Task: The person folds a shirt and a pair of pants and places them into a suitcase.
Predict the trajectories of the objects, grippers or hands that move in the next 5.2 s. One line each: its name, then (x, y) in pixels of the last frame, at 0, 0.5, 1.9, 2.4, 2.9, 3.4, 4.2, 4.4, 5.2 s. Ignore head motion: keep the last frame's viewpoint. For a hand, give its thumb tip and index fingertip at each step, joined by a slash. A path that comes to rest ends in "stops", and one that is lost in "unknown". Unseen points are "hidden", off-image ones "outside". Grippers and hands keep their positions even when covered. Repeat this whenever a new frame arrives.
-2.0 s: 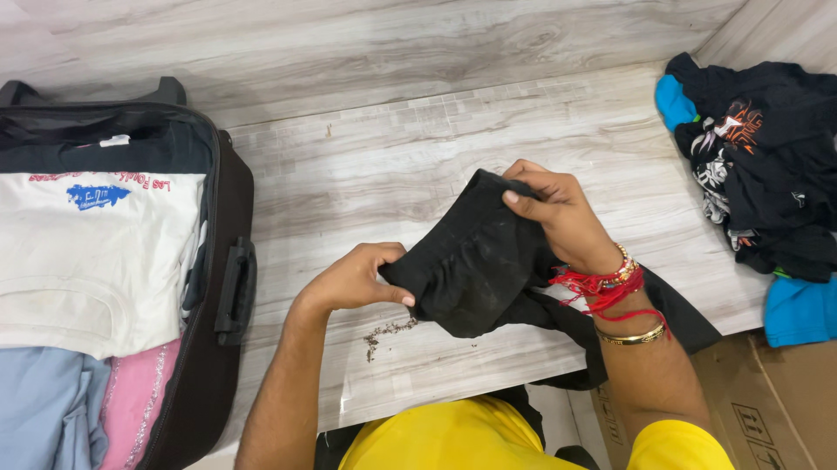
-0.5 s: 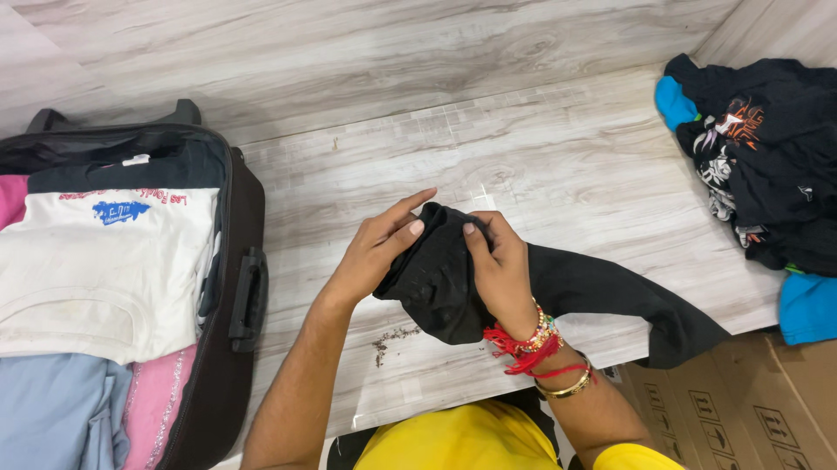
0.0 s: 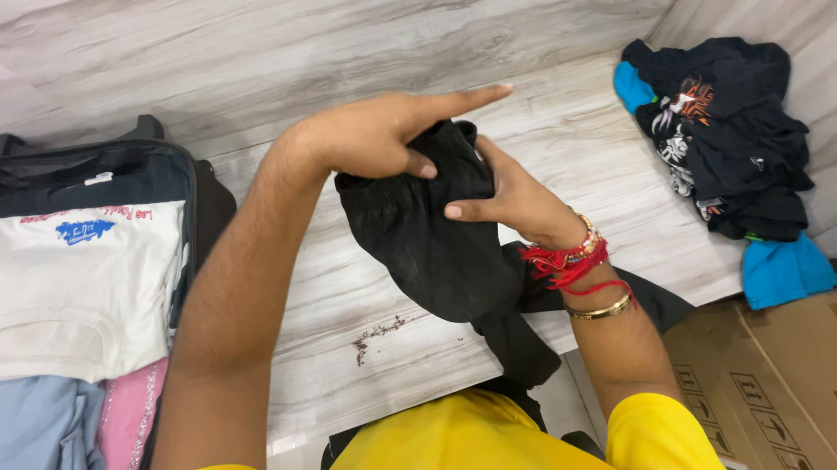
black pants: (451, 261) (339, 141) (498, 199) (494, 197) (482, 203) (484, 204) (488, 200) (484, 201) (340, 257)
left hand: (428, 175)/(501, 72) (193, 6)/outside (379, 272)/(374, 176) (389, 316)/(376, 269) (355, 256)/(368, 236) (376, 266)/(383, 225) (356, 272)/(360, 221) (355, 279)/(340, 213) (151, 288)/(133, 202)
right hand: (449, 217)/(446, 149) (522, 299)/(500, 279) (386, 280)/(384, 219) (403, 227)/(403, 188) (385, 265)/(380, 253) (392, 284)/(393, 279) (398, 269)/(393, 254) (357, 247)/(359, 229) (480, 358)/(470, 321)

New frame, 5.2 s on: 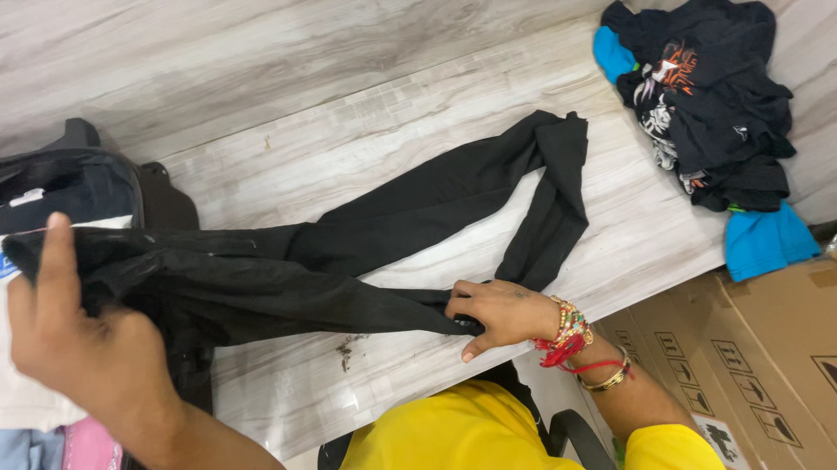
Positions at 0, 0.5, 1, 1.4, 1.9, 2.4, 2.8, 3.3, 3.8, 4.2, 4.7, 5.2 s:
black pants: (314, 268) (332, 255) (410, 215) (416, 220) (439, 237) (479, 247) (451, 277) (463, 247) (472, 238) (477, 258) (451, 258) (413, 267)
left hand: (101, 325)/(65, 233) (120, 317)/(102, 231) (459, 271)/(463, 223) (559, 186)/(556, 144) (565, 159)/(560, 165) (613, 119)/(598, 133) (615, 131)/(605, 136) (379, 349)/(332, 279) (293, 339)/(263, 309) (232, 302)/(204, 284) (172, 271)/(132, 267) (183, 261)/(143, 279)
right hand: (469, 355)/(456, 318) (575, 179)/(566, 165) (630, 221)/(662, 208) (621, 192)/(659, 154) (619, 184)/(621, 175) (686, 209)/(687, 199) (634, 156)/(634, 147) (665, 123)/(667, 116) (679, 122)/(678, 127) (725, 147)/(726, 152) (739, 148)/(748, 149) (569, 217)/(573, 178)

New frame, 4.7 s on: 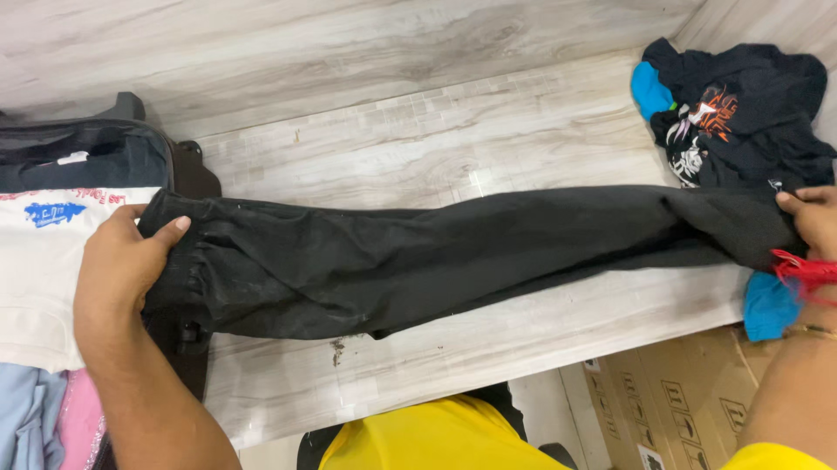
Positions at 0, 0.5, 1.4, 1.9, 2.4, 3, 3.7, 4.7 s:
black pants: (451, 255) (411, 257) (443, 253) (413, 257) (391, 247) (457, 239) (480, 219) (497, 220)
left hand: (180, 223)/(145, 214) (192, 216)/(153, 227) (189, 214)/(144, 211) (164, 207)/(130, 225) (121, 199)/(79, 219) (388, 190)/(373, 186) (542, 239)/(539, 226) (585, 190)/(580, 176)
right hand: (775, 187)/(785, 190) (578, 231)/(588, 192) (736, 205)/(731, 199) (590, 178)/(612, 156) (487, 211)/(495, 181) (525, 190)/(505, 195) (672, 258)/(709, 267) (640, 217)/(693, 214)

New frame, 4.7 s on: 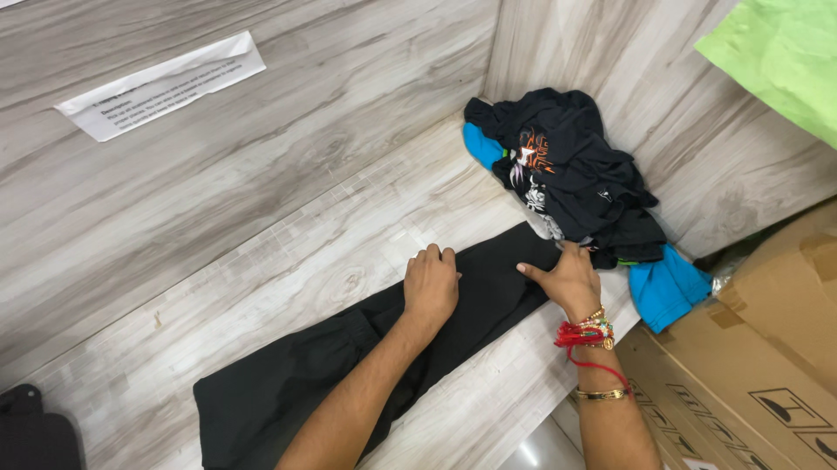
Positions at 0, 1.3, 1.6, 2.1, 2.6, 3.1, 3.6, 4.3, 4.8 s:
black pants: (392, 339) (327, 384) (325, 373) (328, 374) (305, 390) (314, 398) (314, 399) outside outside
left hand: (460, 272)/(449, 262) (244, 418)/(212, 401) (325, 425)/(310, 415) (314, 416)/(315, 419) (171, 446)/(234, 421) (254, 433)/(250, 429) (224, 467)/outside outside outside
right hand: (520, 268)/(560, 246) (383, 328)/(425, 297) (390, 339)/(423, 324) (383, 347)/(398, 321) outside (279, 433)/(296, 385) (280, 431)/(296, 405) outside outside

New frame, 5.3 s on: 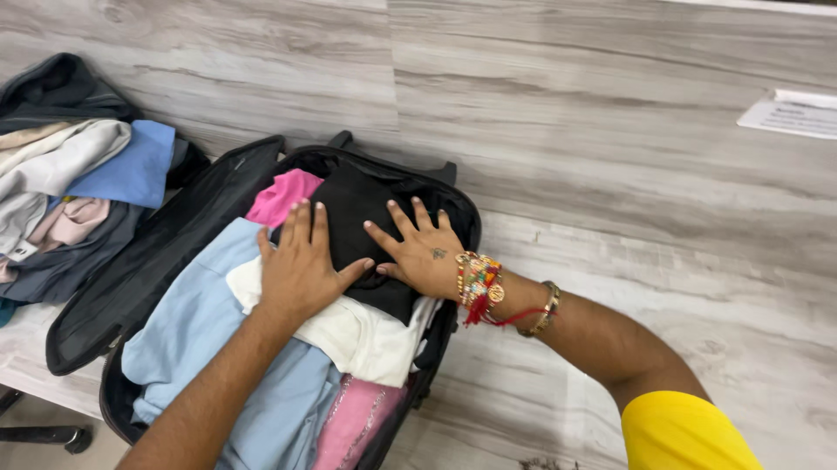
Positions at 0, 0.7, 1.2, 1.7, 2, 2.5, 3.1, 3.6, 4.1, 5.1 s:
black T-shirt with orange print: outside outside outside outside (727, 366) (756, 400) outside outside (836, 450) (635, 394)
left hand: (367, 269)/(316, 207) (729, 449)/(717, 393) outside (684, 430)/(678, 410) (569, 372)/(572, 374) (603, 330)/(550, 284) (668, 391)/(659, 379) outside (635, 466)/(612, 435) (577, 441)/(555, 384)
right hand: (379, 280)/(362, 233) (824, 469)/outside outside (733, 451)/(737, 431) (684, 469)/(702, 426) outside outside outside outside (683, 443)/(710, 410)

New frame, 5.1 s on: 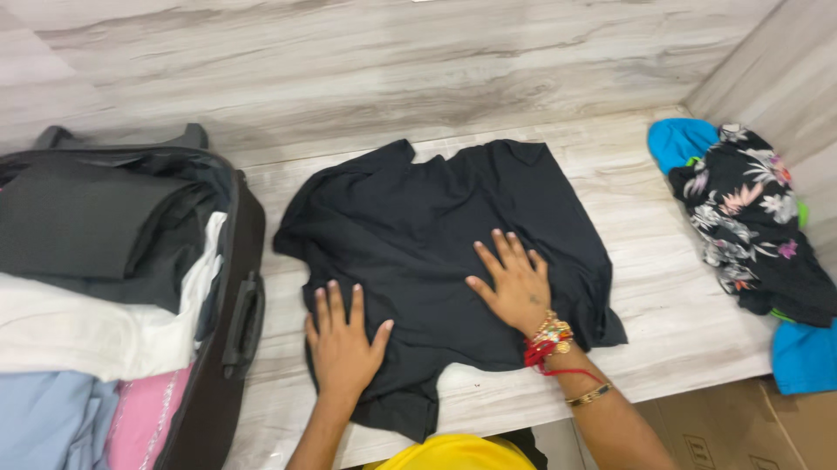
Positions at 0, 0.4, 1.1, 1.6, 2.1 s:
black T-shirt with orange print: (451, 261) (580, 203) stops
dark brown suitcase: (111, 307) (111, 307) (123, 349) (243, 355) (331, 312)
left hand: (389, 323)/(354, 287) (398, 372)/(407, 348) outside outside outside/(116, 433)
right hand: (473, 279)/(483, 243) (440, 216)/(440, 195) (245, 334)/(228, 328) (400, 386)/(379, 370) (442, 402)/(446, 353)

